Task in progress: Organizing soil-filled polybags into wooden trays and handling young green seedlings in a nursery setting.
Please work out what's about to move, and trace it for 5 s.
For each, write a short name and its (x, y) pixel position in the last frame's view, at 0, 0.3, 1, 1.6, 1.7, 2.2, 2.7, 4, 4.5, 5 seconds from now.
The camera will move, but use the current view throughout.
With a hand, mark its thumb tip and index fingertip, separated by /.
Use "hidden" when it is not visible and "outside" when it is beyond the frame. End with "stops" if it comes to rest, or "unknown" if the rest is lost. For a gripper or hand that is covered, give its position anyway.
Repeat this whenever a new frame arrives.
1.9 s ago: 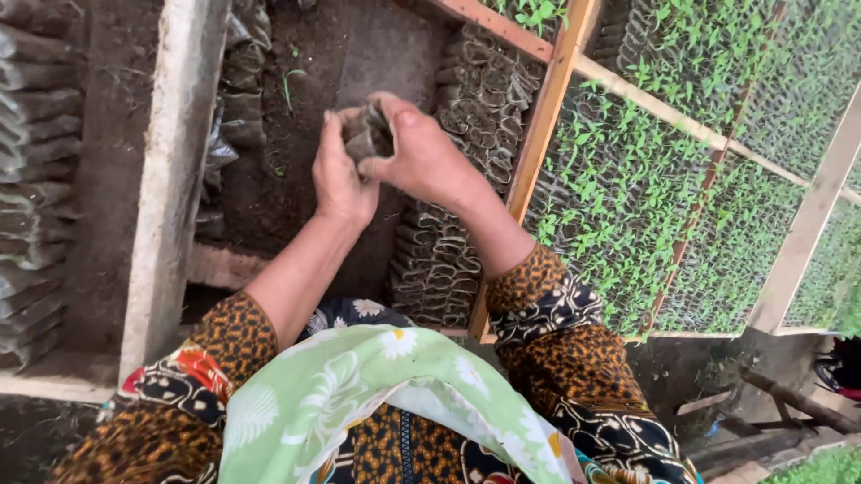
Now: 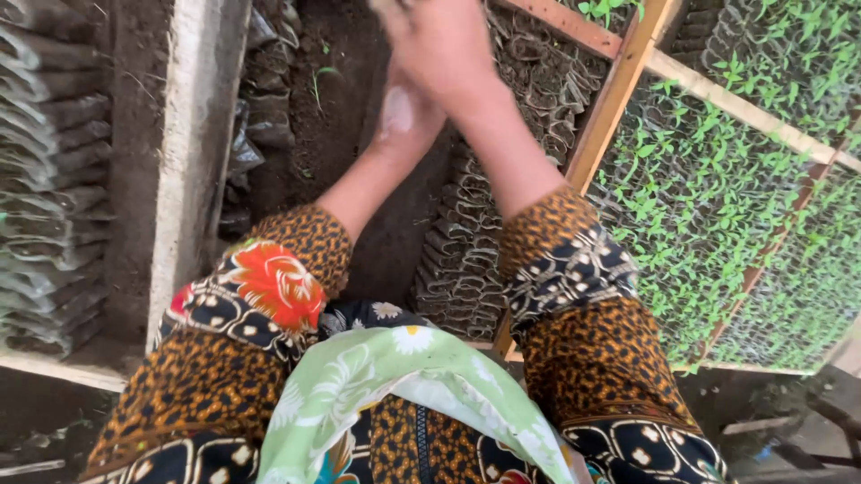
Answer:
bunch of soil-filled polybags: hidden hidden (306, 135) (320, 144) (317, 144) (343, 147) (396, 136) hidden hidden hidden
left hand: (397, 47)/(421, 28) (355, 98)/(360, 81) (290, 103)/(314, 106) (291, 123)/(320, 119) (286, 123)/(315, 118) (320, 123)/(331, 118) (376, 115)/(386, 110) (444, 112)/(448, 66) (412, 154)/(413, 114) (394, 160)/(391, 118)

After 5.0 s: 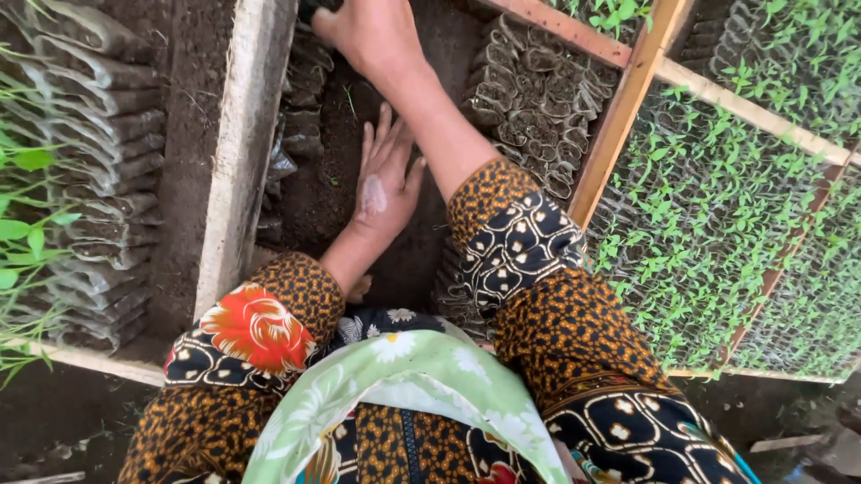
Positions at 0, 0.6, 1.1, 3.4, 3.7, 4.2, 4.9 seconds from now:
bunch of soil-filled polybags: (318, 11) (452, 141) (476, 143) hidden hidden hidden hidden
left hand: (419, 160)/(417, 119) (383, 168)/(379, 129) (447, 175)/(443, 121) (427, 188)/(407, 137) (408, 188)/(407, 137) (425, 234)/(438, 176) (437, 225)/(437, 178)
right hand: (330, 16)/(357, 1) (452, 166)/(469, 120) (478, 157)/(493, 124) unknown

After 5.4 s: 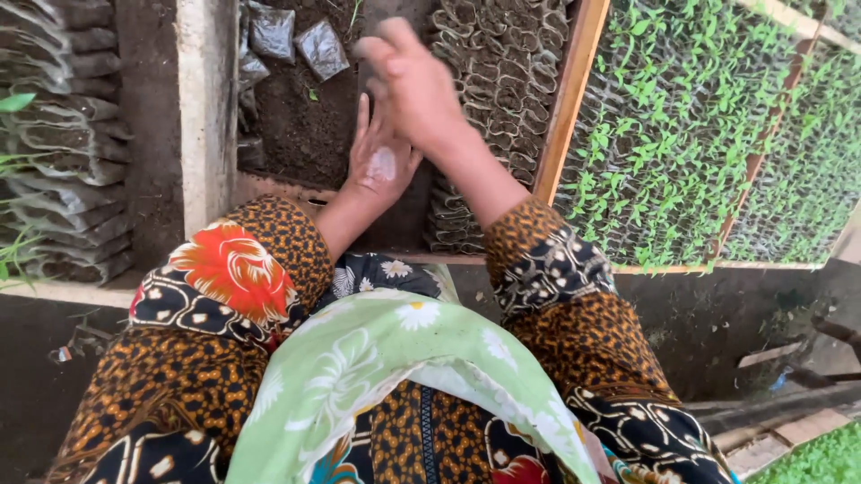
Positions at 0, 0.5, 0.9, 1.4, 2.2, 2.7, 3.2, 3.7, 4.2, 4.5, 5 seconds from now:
flat reddish wooden board: (287, 196) (287, 196) (287, 196) (287, 196) (287, 196) (287, 196) (287, 196) (287, 196) (287, 196) (285, 198) (305, 153)
small soil-filled polybag: (323, 50) (397, 39) (346, 185) (361, 198) (411, 169) (429, 157) hidden hidden hidden hidden hidden
small soil-filled polybag: hidden (422, 156) (410, 172) (414, 150) hidden hidden hidden hidden hidden hidden hidden
left hand: (427, 142)/(415, 90) (355, 135)/(365, 114) (331, 158)/(345, 183) (340, 183)/(359, 191) (381, 154)/(395, 142) (408, 168)/(400, 156) (414, 167)/(408, 158) (395, 160)/(419, 156) (375, 171)/(404, 160) (368, 241)/(369, 217) (315, 255)/(338, 228)
right hand: (387, 84)/(366, 50) (387, 57)/(403, 73) (388, 180)/(396, 165) (420, 164)/(429, 166) (426, 189)/(396, 164) (462, 123)/(444, 117) (437, 115)/(425, 132) (413, 161)/(424, 154) (389, 161)/(393, 165) (344, 195)/(345, 188) (362, 173)/(359, 160)

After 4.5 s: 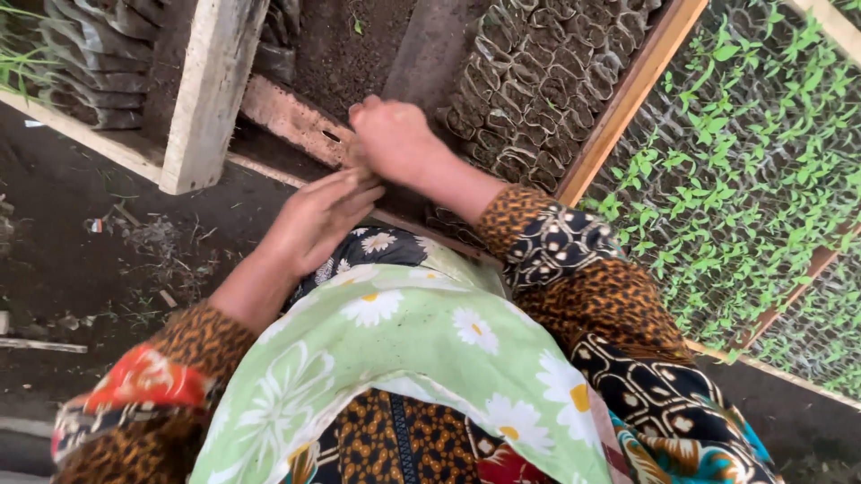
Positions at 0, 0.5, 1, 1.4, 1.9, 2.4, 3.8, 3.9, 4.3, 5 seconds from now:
flat reddish wooden board: (304, 125) (329, 80) (366, 64) (397, 51) (339, 83) (317, 96) (186, 100) stops
left hand: (356, 179)/(369, 162) (287, 161)/(324, 149) (193, 122)/(232, 107) (189, 122)/(226, 104) (207, 127)/(241, 106) (211, 132)/(242, 113) (322, 78)/(329, 100) (321, 82)/(323, 108) (305, 88)/(316, 101) (304, 86)/(312, 95)
right hand: (358, 138)/(362, 132) (376, 115)/(378, 102) (442, 6)/outside (403, 120)/(405, 104) (322, 137)/(328, 140) (316, 134)/(318, 141) (336, 52)/(326, 41) (362, 34)/(358, 16) (327, 69)/(321, 30) (323, 67)/(281, 69)

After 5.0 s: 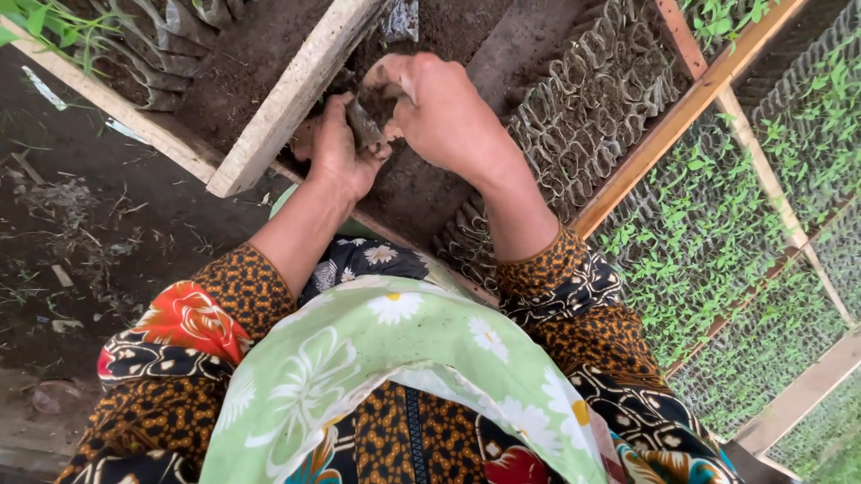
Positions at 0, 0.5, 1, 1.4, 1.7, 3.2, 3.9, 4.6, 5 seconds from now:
small soil-filled polybag: (401, 19) (401, 19) (407, 22) (380, 97) (377, 104) (457, 193) hidden hidden hidden
small soil-filled polybag: (363, 124) (367, 132) (353, 127) (364, 122) (357, 126) (450, 207) (441, 195) hidden hidden
left hand: (351, 97)/(358, 109) (356, 100)/(368, 113) (354, 101)/(376, 115) (362, 95)/(401, 96) (365, 85)/(390, 83) (438, 217)/(446, 182) (441, 206)/(439, 190) (381, 184)/(385, 160) (364, 175)/(371, 159)
right hand: (415, 103)/(370, 93) (368, 117)/(372, 121) (408, 30)/(434, 34) (419, 42)/(413, 57) outside (470, 220)/(480, 188) (449, 194)/(450, 180) (320, 78)/(371, 3) (301, 80)/(348, 3)

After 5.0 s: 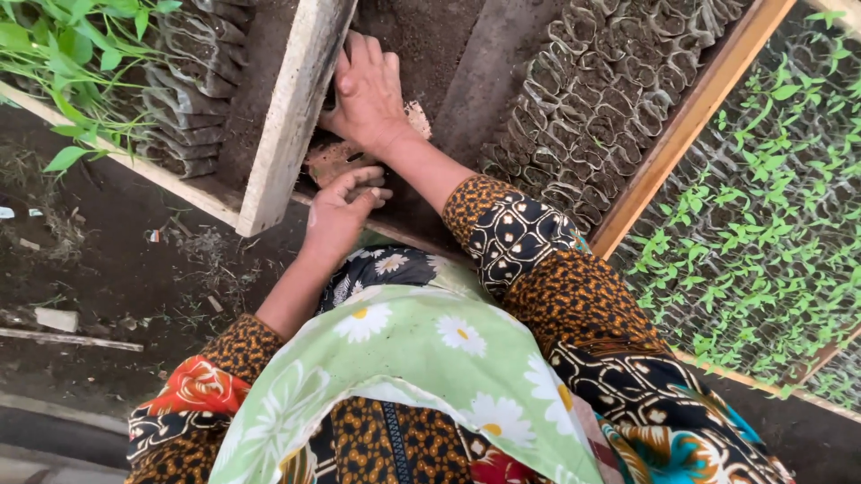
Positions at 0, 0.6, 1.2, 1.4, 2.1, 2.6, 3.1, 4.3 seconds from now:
bunch of soil-filled polybags: hidden (411, 91) (406, 142) (404, 150) (373, 195) (372, 223) (371, 237) (422, 225)
small soil-filled polybag: hidden hidden hidden hidden hidden (406, 193) (404, 209) (491, 201)
left hand: (376, 189)/(381, 172) (353, 106)/(364, 71) (376, 125)/(392, 112) (377, 142)/(403, 113) (339, 193)/(364, 173) (348, 216)/(364, 192) (352, 232)/(368, 209) (415, 205)/(430, 201)
right hand: (310, 115)/(329, 34) (387, 120)/(443, 41) (428, 143)/(435, 94) (424, 151)/(424, 105) (461, 225)/(446, 214) (493, 197)/(466, 211) (489, 214)/(477, 211) (514, 196)/(502, 198)

